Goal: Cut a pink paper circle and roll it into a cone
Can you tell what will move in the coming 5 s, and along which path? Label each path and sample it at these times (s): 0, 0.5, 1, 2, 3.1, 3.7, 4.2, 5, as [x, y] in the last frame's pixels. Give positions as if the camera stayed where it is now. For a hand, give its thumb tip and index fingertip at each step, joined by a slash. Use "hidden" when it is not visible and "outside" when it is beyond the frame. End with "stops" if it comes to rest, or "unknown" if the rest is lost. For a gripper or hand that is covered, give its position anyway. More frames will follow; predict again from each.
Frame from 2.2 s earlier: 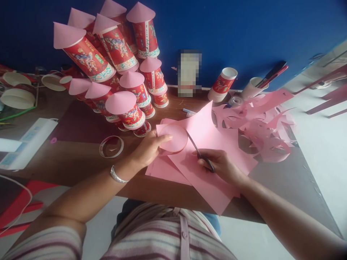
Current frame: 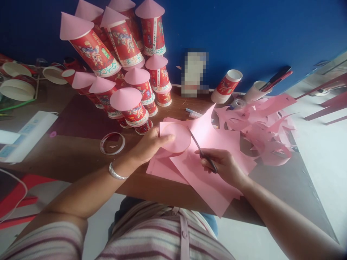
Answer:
left hand: [178, 138]/[182, 132] [177, 137]/[180, 133] [177, 135]/[178, 133] [180, 133]/[177, 136] [177, 131]/[168, 141] unknown

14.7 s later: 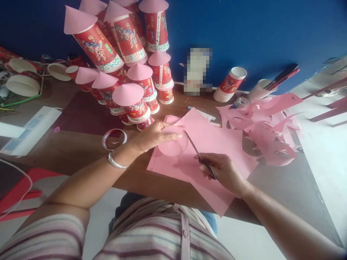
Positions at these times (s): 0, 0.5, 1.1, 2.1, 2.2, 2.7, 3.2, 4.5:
black-handled scissors: [200, 157] [200, 157] [200, 158] [199, 159] [199, 158] [200, 158] [200, 158] [205, 142]
pink paper circle: [173, 141] [173, 140] [172, 140] [170, 140] [171, 140] [173, 141] [173, 141] [175, 128]
left hand: [185, 137]/[183, 137] [185, 136]/[183, 136] [186, 136]/[185, 134] [184, 137]/[183, 135] [184, 137]/[184, 135] [185, 138]/[182, 138] [185, 137]/[182, 137] [173, 116]/[177, 121]
right hand: [196, 166]/[193, 161] [196, 166]/[193, 161] [195, 166]/[192, 161] [195, 167]/[192, 161] [195, 167]/[192, 161] [196, 167]/[192, 161] [196, 166]/[193, 162] [199, 152]/[198, 146]

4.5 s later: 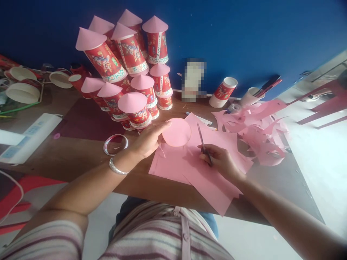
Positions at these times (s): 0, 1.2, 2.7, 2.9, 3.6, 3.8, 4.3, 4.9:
black-handled scissors: [203, 145] [201, 131] [208, 128] [208, 128] [203, 137] [203, 143] [199, 145] [198, 145]
pink paper circle: [176, 132] [179, 128] [188, 137] [189, 136] [177, 129] stops
left hand: [175, 121]/[178, 126] [175, 120]/[179, 125] [178, 130]/[182, 120] [180, 129]/[184, 129] [178, 127]/[178, 129] stops
right hand: [198, 155]/[197, 149] [196, 135]/[192, 133] [198, 140]/[202, 134] [196, 139]/[201, 134] [201, 147]/[199, 143] [201, 152]/[198, 147] [198, 152]/[191, 148] [198, 152]/[192, 147]

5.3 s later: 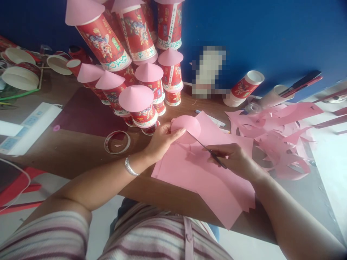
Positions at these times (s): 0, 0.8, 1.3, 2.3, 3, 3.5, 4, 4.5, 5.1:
black-handled scissors: [209, 151] [208, 151] [207, 145] [218, 149] [221, 153] stops
pink paper circle: [186, 129] [185, 130] [182, 125] [187, 127] [191, 134] [193, 145] [194, 145] [191, 145] [190, 147]
left hand: [187, 129]/[187, 129] [187, 129]/[187, 130] [184, 125]/[186, 125] [188, 131]/[183, 123] [191, 138]/[186, 126] [191, 146]/[189, 136] [193, 146]/[191, 138] [189, 143]/[186, 133] [188, 146]/[189, 135]
right hand: [207, 158]/[200, 151] [207, 158]/[199, 152] [213, 151]/[207, 146] [234, 151]/[225, 149] [212, 129]/[205, 128] [211, 129]/[210, 131] [203, 124]/[200, 125] [202, 124]/[199, 126] [195, 122]/[193, 123]

